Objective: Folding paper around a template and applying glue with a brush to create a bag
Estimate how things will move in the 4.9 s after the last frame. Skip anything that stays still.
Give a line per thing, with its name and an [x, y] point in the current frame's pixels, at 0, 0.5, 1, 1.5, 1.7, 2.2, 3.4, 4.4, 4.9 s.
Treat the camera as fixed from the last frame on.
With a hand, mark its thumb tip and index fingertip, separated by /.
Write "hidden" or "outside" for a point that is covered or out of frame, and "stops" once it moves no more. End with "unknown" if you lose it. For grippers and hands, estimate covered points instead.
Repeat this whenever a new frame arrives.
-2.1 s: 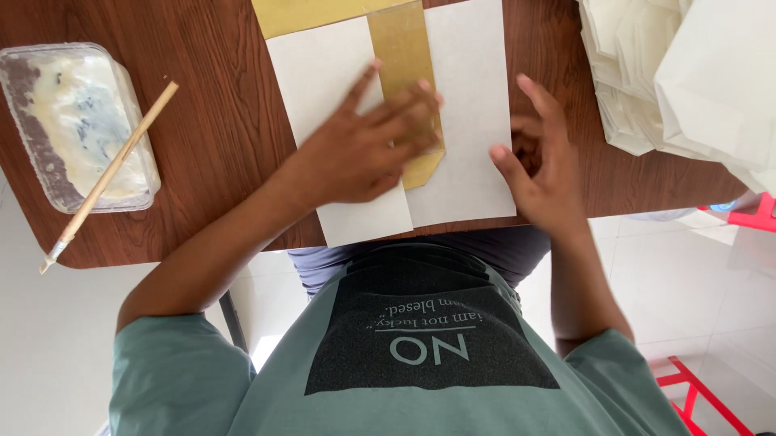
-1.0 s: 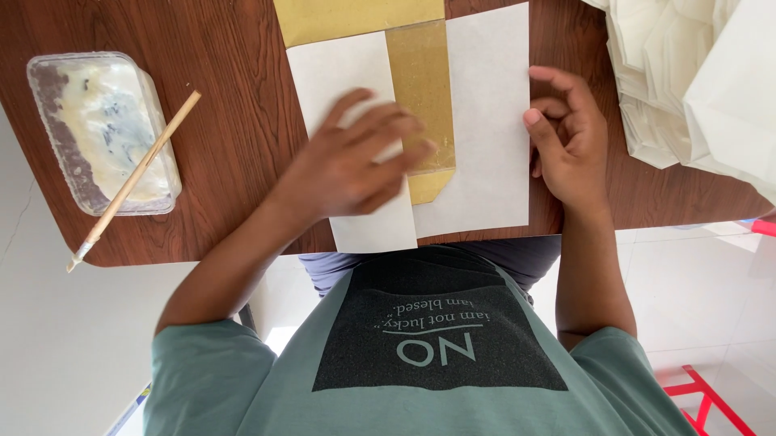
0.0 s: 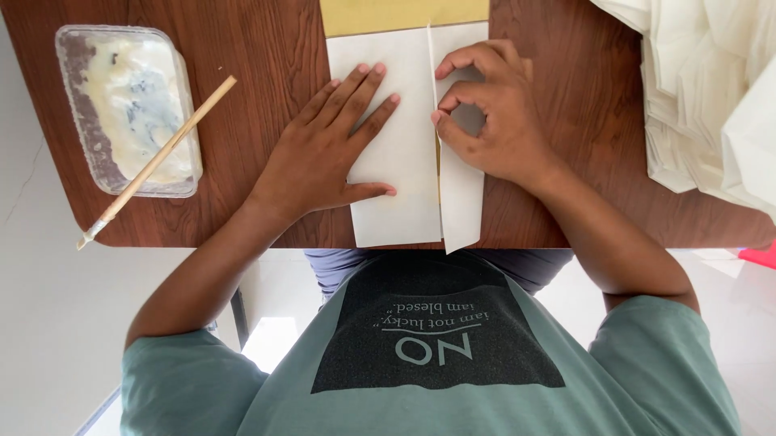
left hand: [400, 188]/[399, 95] [406, 169]/[410, 81] [408, 183]/[411, 78] [407, 186]/[406, 74] [406, 187]/[405, 72] [408, 186]/[404, 73] [397, 104]/[411, 55] [395, 88]/[408, 45] [390, 85]/[403, 50]
right hand: [435, 113]/[446, 122] [432, 104]/[442, 115] [429, 103]/[439, 114] [430, 111]/[445, 22] [418, 128]/[428, 30] [416, 150]/[414, 48] [448, 270]/[425, 221] [434, 132]/[397, 103] [430, 255]/[394, 208]

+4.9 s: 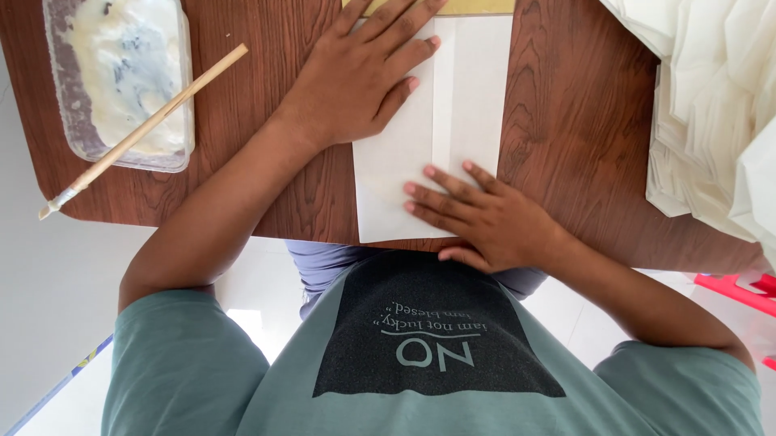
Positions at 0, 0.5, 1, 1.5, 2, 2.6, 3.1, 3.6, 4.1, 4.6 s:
white paper sheet: [427, 131] [427, 131] [427, 131] [427, 131] [431, 131] [449, 132] [439, 123] stops
wooden-handled glue brush: [145, 130] [145, 130] [145, 130] [145, 130] [145, 130] [145, 130] [145, 130] [148, 132] [231, 97] [314, 49]
clear plastic glue tub: [120, 73] [120, 73] [120, 73] [120, 73] [120, 73] [120, 73] [120, 73] [120, 73] [120, 73] [143, 74]
left hand: [417, 77]/[434, 42] [408, 65]/[422, 49] [408, 57]/[430, 44] [413, 54]/[428, 46] [419, 53]/[431, 29] [432, 62]/[441, 27] [217, 125]/[207, 95] [106, 139]/[99, 130] [147, 171]/[60, 156] [171, 136]/outside
right hand: [436, 258]/[405, 206] [379, 197]/[382, 115] [427, 189]/[403, 175] [428, 236]/[413, 163] [450, 238]/[455, 214] [542, 202]/[556, 193] [331, 188]/[324, 163] [190, 133]/[229, 130] [143, 122]/[143, 121] [228, 54]/[257, 31]

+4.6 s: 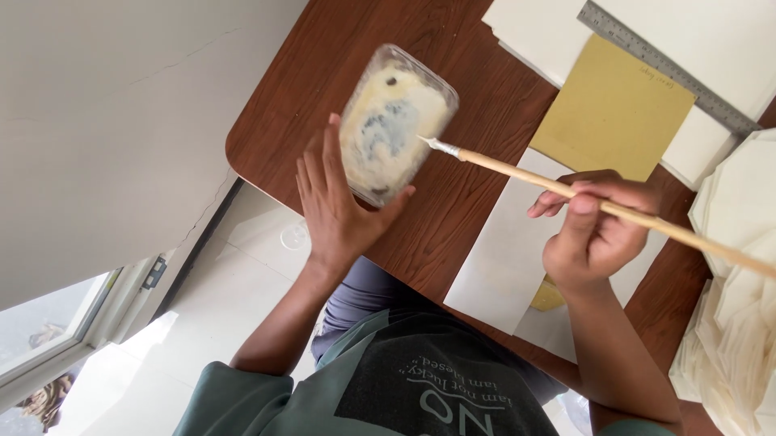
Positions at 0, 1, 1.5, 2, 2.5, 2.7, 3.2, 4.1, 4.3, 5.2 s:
wooden-handled glue brush: [580, 197] [510, 239] [549, 242] [517, 234] [569, 223] [598, 183] [768, 214] outside [737, 296] [683, 306]
clear plastic glue tub: [392, 126] [418, 157] [416, 154] [418, 156] [420, 153] [417, 152] [407, 137] [399, 124] stops
left hand: [416, 184]/[330, 121] [436, 217]/[358, 160] [437, 217]/[356, 164] [440, 220]/[361, 173] [440, 218]/[361, 169] [438, 216]/[358, 163] [428, 194]/[355, 137] [544, 283]/[596, 199] [543, 286]/[597, 193] [539, 292]/[593, 194]
right hand: [584, 196]/[589, 186] [491, 223]/[488, 213] [528, 233]/[517, 220] [499, 224]/[491, 212] [541, 219]/[526, 210] [583, 181]/[592, 181] outside outside/[751, 256] [741, 286]/[716, 267] [640, 294]/[613, 285]

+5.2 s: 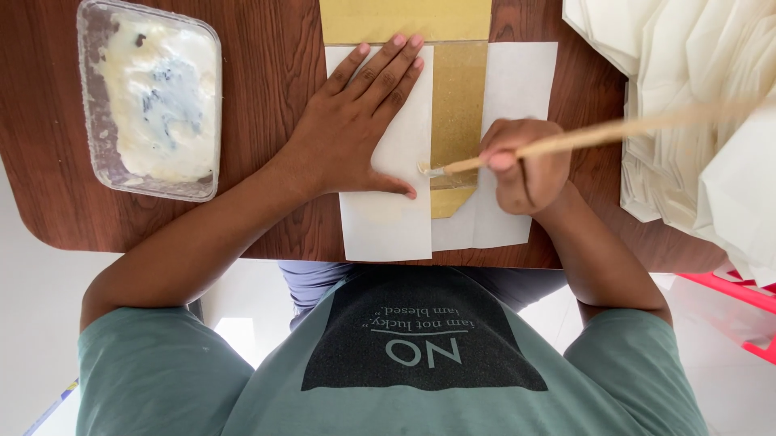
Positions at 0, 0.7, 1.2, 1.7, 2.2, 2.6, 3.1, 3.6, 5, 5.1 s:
wooden-handled glue brush: [576, 138] [543, 177] [564, 157] [607, 83] [549, 152] [534, 191] [533, 185] [600, 98] [529, 195] [519, 219]
left hand: [421, 200]/[422, 60] [424, 203]/[417, 53] [427, 205]/[420, 51] stops
right hand: [503, 157]/[481, 157] [486, 145]/[486, 135] [501, 149]/[482, 160] [529, 77]/[519, 83] [512, 121]/[502, 111] [480, 155]/[479, 139] [477, 150]/[476, 139] [528, 85]/[514, 92] [492, 163]/[492, 151] [475, 194]/[477, 168]

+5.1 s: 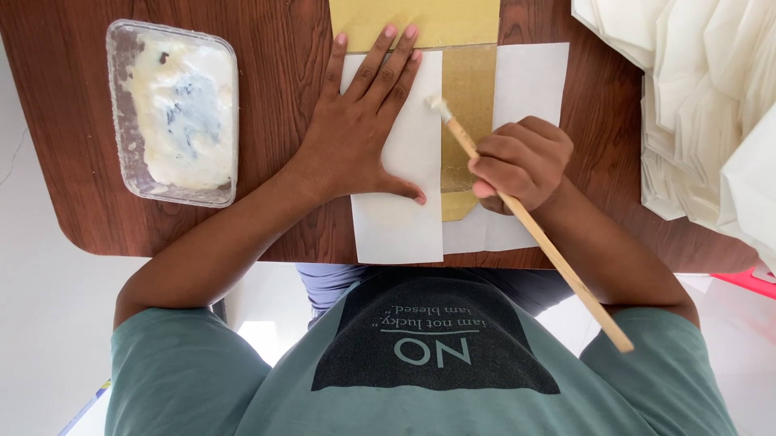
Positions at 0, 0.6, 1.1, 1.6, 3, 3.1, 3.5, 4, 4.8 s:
wooden-handled glue brush: [525, 218] [589, 91] [555, 207] [538, 88] [545, 133] [543, 117] [534, 231] [531, 117] [572, 166]
left hand: [433, 209]/[418, 50] [433, 210]/[420, 49] [435, 209]/[421, 48] [435, 209]/[422, 48] [427, 212]/[417, 53] [426, 211]/[418, 51] [429, 212]/[417, 55] [436, 211]/[421, 49] [408, 158]/[364, 43]
right hand: [479, 194]/[481, 168] [511, 107]/[494, 114] [481, 185]/[479, 177] [507, 95]/[492, 111] [513, 148]/[491, 160] [509, 124]/[489, 133] [475, 196]/[472, 176] [510, 124]/[491, 144] [530, 142]/[522, 124]

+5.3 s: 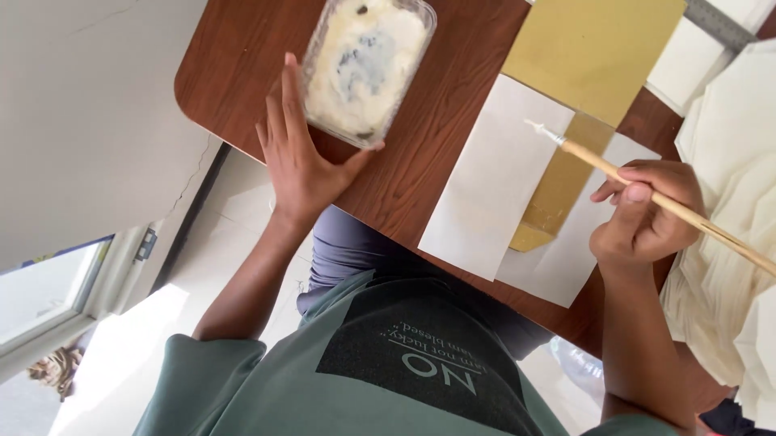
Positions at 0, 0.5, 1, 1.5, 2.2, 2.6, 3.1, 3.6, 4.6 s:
wooden-handled glue brush: [655, 196] [513, 220] [473, 189] [483, 170] [536, 110] [693, 179] [639, 279] [680, 199] [686, 207]
clear plastic glue tub: [365, 64] [367, 125] [370, 121] [369, 121] [370, 115] [367, 68] stops
left hand: [387, 143]/[286, 66] [403, 209]/[299, 127] [403, 201]/[311, 123] [403, 201]/[322, 124] [398, 188]/[321, 111] [449, 193]/[448, 159] [516, 197]/[525, 145] stops
right hand: [645, 183]/[623, 173] [453, 182]/[460, 176] [419, 166]/[415, 160] [430, 147]/[426, 138] [520, 107]/[503, 118] [718, 170]/[676, 170] [609, 247]/[585, 246] [635, 189]/[614, 192] [643, 192]/[624, 195]

